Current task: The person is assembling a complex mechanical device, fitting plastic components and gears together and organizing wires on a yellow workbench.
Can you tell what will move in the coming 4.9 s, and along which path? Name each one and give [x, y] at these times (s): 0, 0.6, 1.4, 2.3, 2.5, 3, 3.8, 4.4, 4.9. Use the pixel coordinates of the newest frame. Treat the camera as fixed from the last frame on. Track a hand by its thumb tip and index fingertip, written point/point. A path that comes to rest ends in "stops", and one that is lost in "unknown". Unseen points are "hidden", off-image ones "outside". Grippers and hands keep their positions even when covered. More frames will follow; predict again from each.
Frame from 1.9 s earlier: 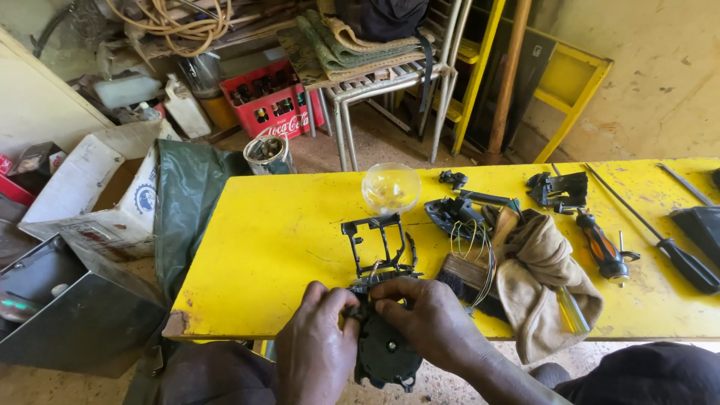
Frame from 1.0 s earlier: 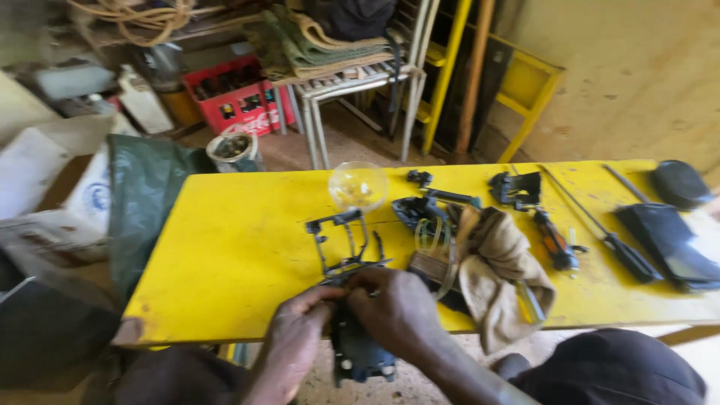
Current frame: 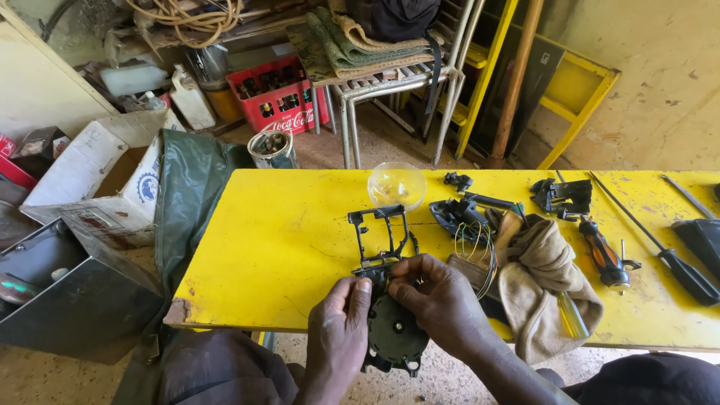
black plastic mechanism frame with round motor housing: [385, 289] [392, 290] [391, 288] [386, 288] [384, 284] [389, 267] [381, 269] [376, 271] [381, 275]
black rubber wire sleeve with grommet: hidden [440, 251] [352, 271] [343, 277] [341, 275] [343, 279] [334, 284] [343, 290] [356, 283]
left hand: [365, 284]/[374, 290] [395, 301]/[383, 289] [366, 282]/[377, 285] [375, 299]/[374, 302] [373, 294]/[369, 300] [399, 286]/[395, 268] [384, 288]/[392, 280] [325, 284]/[322, 251] [356, 288]/[350, 279]
right hand: [390, 287]/[392, 277] [469, 241]/[467, 217] [421, 290]/[413, 285] [381, 361]/[392, 285] [385, 345]/[391, 272] [427, 311]/[403, 242] [413, 311]/[388, 256] [390, 265]/[389, 257] [388, 251]/[384, 252]

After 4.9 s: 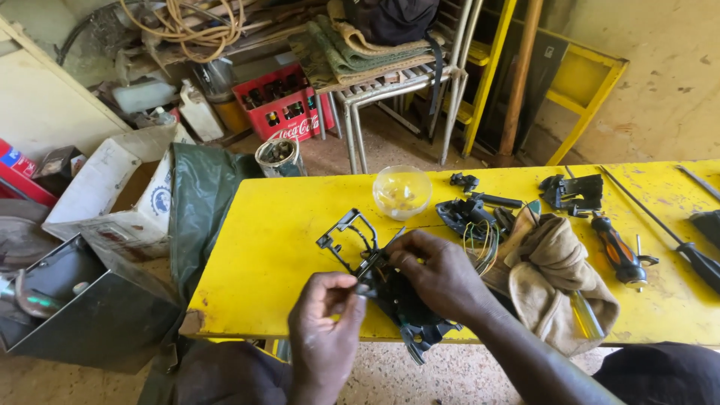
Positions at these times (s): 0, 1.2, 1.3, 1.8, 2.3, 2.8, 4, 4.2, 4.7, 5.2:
black rubber wire sleeve with grommet: [362, 290] hidden hidden hidden hidden hidden hidden hidden [396, 252] [365, 260]
left hand: [362, 296]/[356, 286] [383, 287]/[376, 278] [383, 283]/[379, 280] [393, 289]/[400, 275] [391, 297]/[391, 269] [395, 300]/[385, 283] [395, 279]/[395, 267] [388, 281]/[396, 266] [385, 293]/[397, 279] [386, 289]/[397, 296]
right hand: [394, 257]/[390, 258] [398, 275]/[397, 266] [399, 279]/[396, 263] [409, 273]/[396, 269] [409, 270]/[410, 278] [421, 260]/[427, 265] [415, 268]/[402, 263] [411, 271]/[412, 284] [411, 233]/[399, 224] [378, 218]/[375, 199]

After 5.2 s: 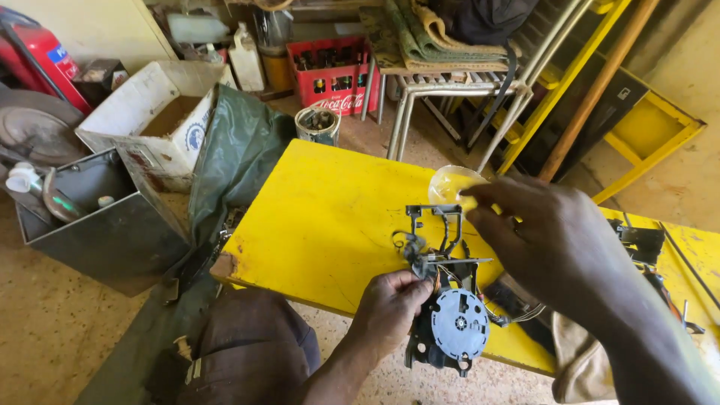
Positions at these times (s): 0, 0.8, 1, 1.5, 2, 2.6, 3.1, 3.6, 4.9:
black rubber wire sleeve with grommet: [415, 251] [412, 260] [411, 260] [404, 266] [403, 263] [405, 263] [405, 251] hidden hidden
left hand: [431, 285]/[438, 295] [429, 285]/[427, 280] [436, 285]/[438, 290] [434, 293]/[436, 296] [431, 288]/[437, 293] [426, 286]/[425, 284] [402, 258]/[408, 248] [425, 285]/[426, 272] [431, 299]/[430, 283]
right hand: [469, 214]/[462, 194] [464, 291]/[441, 274] [453, 291]/[439, 273] [452, 347]/[446, 296] [436, 294]/[437, 296] [445, 303]/[451, 308] [450, 293]/[458, 296] [446, 289]/[440, 280] [459, 286]/[457, 272]

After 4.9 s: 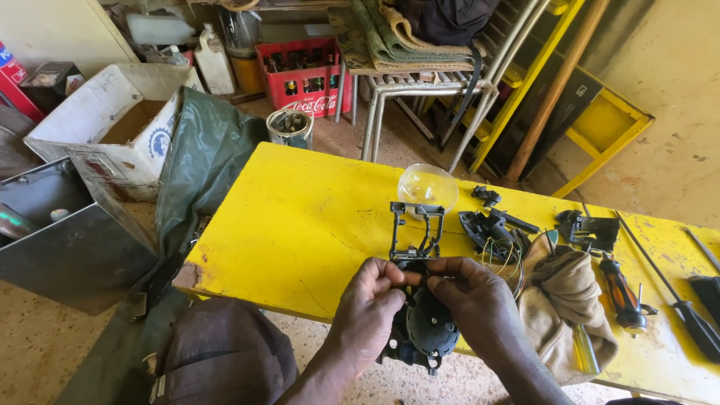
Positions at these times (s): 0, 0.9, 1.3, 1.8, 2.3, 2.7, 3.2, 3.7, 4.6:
left hand: [402, 297]/[400, 281] [408, 294]/[410, 266] [392, 292]/[402, 283] [404, 287]/[413, 271] [412, 283]/[403, 272] [416, 291]/[427, 266] [421, 289]/[427, 268] [421, 294]/[424, 276] [422, 302]/[420, 286]
right hand: [429, 282]/[427, 268] [439, 290]/[438, 268] [443, 289]/[436, 273] [443, 288]/[420, 283] [440, 283]/[429, 274] [443, 279]/[433, 276] [444, 276]/[435, 274] [451, 279]/[443, 271] [449, 285]/[446, 278]

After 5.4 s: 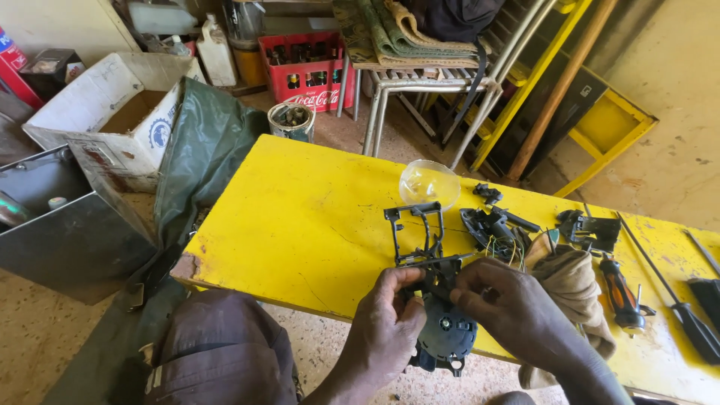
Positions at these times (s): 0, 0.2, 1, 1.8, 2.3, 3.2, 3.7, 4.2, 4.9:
black rubber wire sleeve with grommet: [443, 276] [444, 273] [426, 274] [386, 261] [328, 238] [311, 198] [321, 221] stops
left hand: [421, 302]/[422, 275] [428, 302]/[431, 277] [422, 293]/[428, 275] [376, 261]/[387, 252] [320, 227]/[332, 212] [311, 187]/[284, 173] [322, 201]/[327, 157] [414, 277]/[420, 262] [409, 257]/[406, 242]
right hand: [451, 296]/[460, 300] [455, 281]/[468, 297] [433, 284]/[443, 263] [444, 345]/[468, 270] [436, 341]/[453, 280] [423, 346]/[446, 277] [423, 345]/[452, 272] [421, 321]/[446, 277] [421, 296]/[424, 292]

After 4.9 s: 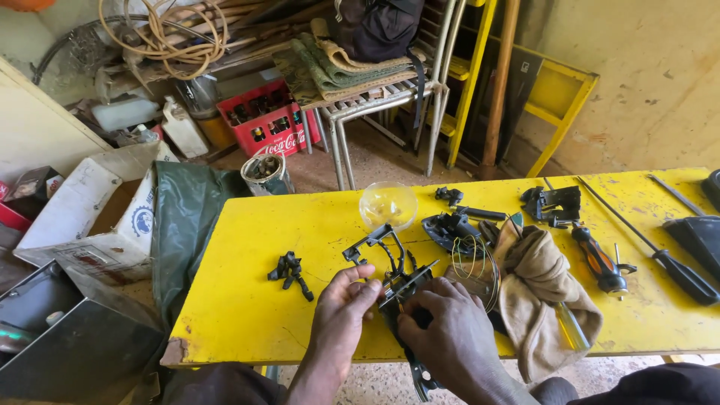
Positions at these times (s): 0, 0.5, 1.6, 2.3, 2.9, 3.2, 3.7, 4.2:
black plastic mechanism frame with round motor housing: [405, 304] [405, 298] [407, 304] [383, 315] [392, 325] stops
left hand: [377, 286]/[375, 270] [380, 293]/[371, 277] [378, 270]/[389, 279] [359, 300]/[372, 248] [378, 294]/[382, 279] [384, 296]/[385, 291] [386, 306]/[386, 271] [392, 303]/[382, 298]
right hand: [401, 319]/[405, 313] [402, 318]/[399, 306] [411, 301]/[403, 297] [395, 330]/[391, 318] [387, 335]/[396, 323] [395, 334]/[396, 323] [407, 301]/[393, 302] [392, 305]/[402, 310]

